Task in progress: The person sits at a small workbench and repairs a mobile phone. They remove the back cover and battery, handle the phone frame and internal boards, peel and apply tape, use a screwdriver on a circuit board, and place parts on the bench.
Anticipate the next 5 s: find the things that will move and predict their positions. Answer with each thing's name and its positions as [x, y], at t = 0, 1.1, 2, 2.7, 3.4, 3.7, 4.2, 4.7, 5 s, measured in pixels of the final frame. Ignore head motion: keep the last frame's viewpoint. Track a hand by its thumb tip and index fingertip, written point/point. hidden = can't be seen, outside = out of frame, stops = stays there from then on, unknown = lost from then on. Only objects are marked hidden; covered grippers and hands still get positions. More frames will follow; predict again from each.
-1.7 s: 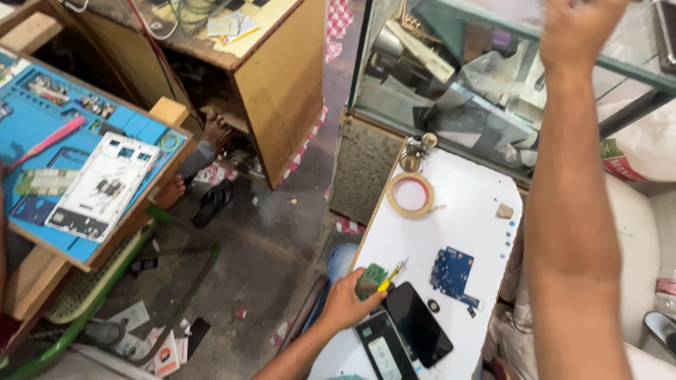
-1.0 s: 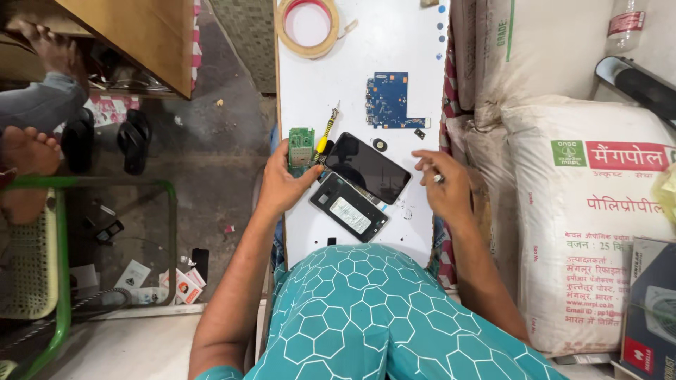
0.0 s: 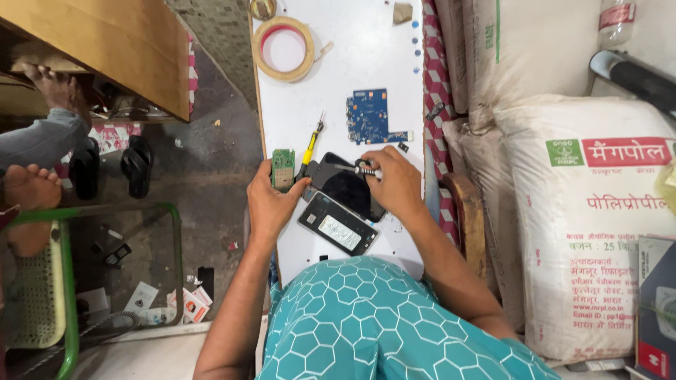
black-handled screwdriver: [363, 171] [298, 12] [410, 151] [348, 46] [358, 11] [410, 114] [401, 130] [399, 11] [421, 5]
blue circuit board: [370, 117] [370, 117] [370, 117] [370, 117] [370, 117] [370, 117] [369, 98] [351, 101] [351, 101]
left hand: [308, 179]/[284, 166] [309, 176]/[290, 161] [290, 176]/[281, 169] [300, 174]/[293, 168] [301, 175]/[292, 169] [298, 175]/[291, 167] [286, 170]/[281, 163] stops
right hand: [368, 176]/[365, 160] [283, 19]/outside [403, 152]/[409, 142] [345, 53]/[348, 45] [342, 17]/[340, 10] [397, 133]/[403, 112] [386, 136]/[394, 121] [397, 20]/[402, 6] [410, 10]/[415, 11]

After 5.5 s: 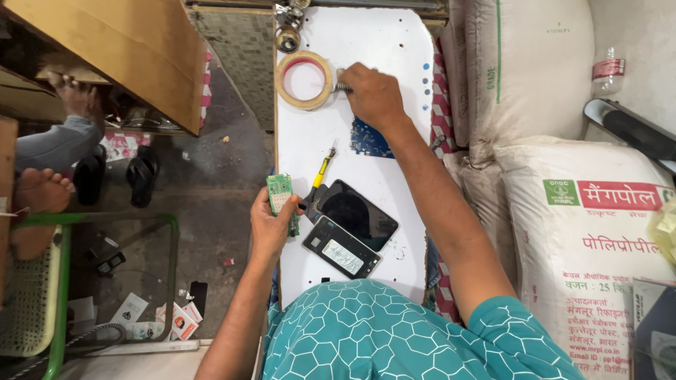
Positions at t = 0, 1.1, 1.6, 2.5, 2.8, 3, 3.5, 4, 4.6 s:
green circuit board: [281, 196] [298, 91] [293, 85] [294, 85] [292, 83] [293, 84] [295, 81] [298, 82] [291, 90]
black-handled screwdriver: [341, 88] [346, 92] [349, 107] [369, 80] [345, 86] [344, 83] [333, 101] [326, 118] [373, 111]
small grey-brown stone chip: hidden hidden hidden [354, 92] [334, 98] [330, 99] hidden hidden [320, 104]
left hand: [297, 196]/[290, 191] [310, 109]/[297, 83] [310, 101]/[292, 78] [313, 101]/[296, 74] [312, 100]/[296, 77] [314, 99]/[296, 79] [316, 96]/[299, 74] [316, 100]/[299, 78] [310, 103]/[290, 81]
right hand: [351, 88]/[342, 82] [359, 91]/[346, 82] [366, 109]/[350, 99] [358, 91]/[360, 78] [336, 92]/[345, 89] [338, 91]/[346, 82] [330, 103]/[333, 96] [325, 124]/[322, 109] [364, 116]/[368, 102]

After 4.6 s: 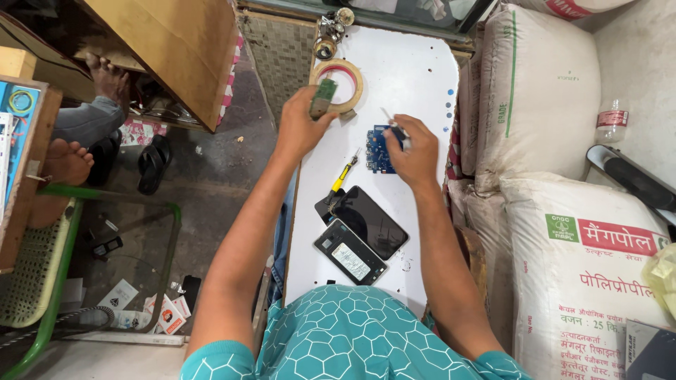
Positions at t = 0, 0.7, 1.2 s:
green circuit board: [322, 98] [317, 180] [317, 181]
black-handled screwdriver: [396, 128] [410, 163] [410, 164]
blue circuit board: [381, 150] [396, 142] [399, 139]
left hand: [337, 112]/[323, 89] [336, 195]/[320, 173] [334, 191]/[321, 176]
right hand: [387, 131]/[392, 119] [398, 169]/[410, 159] [401, 167]/[411, 159]

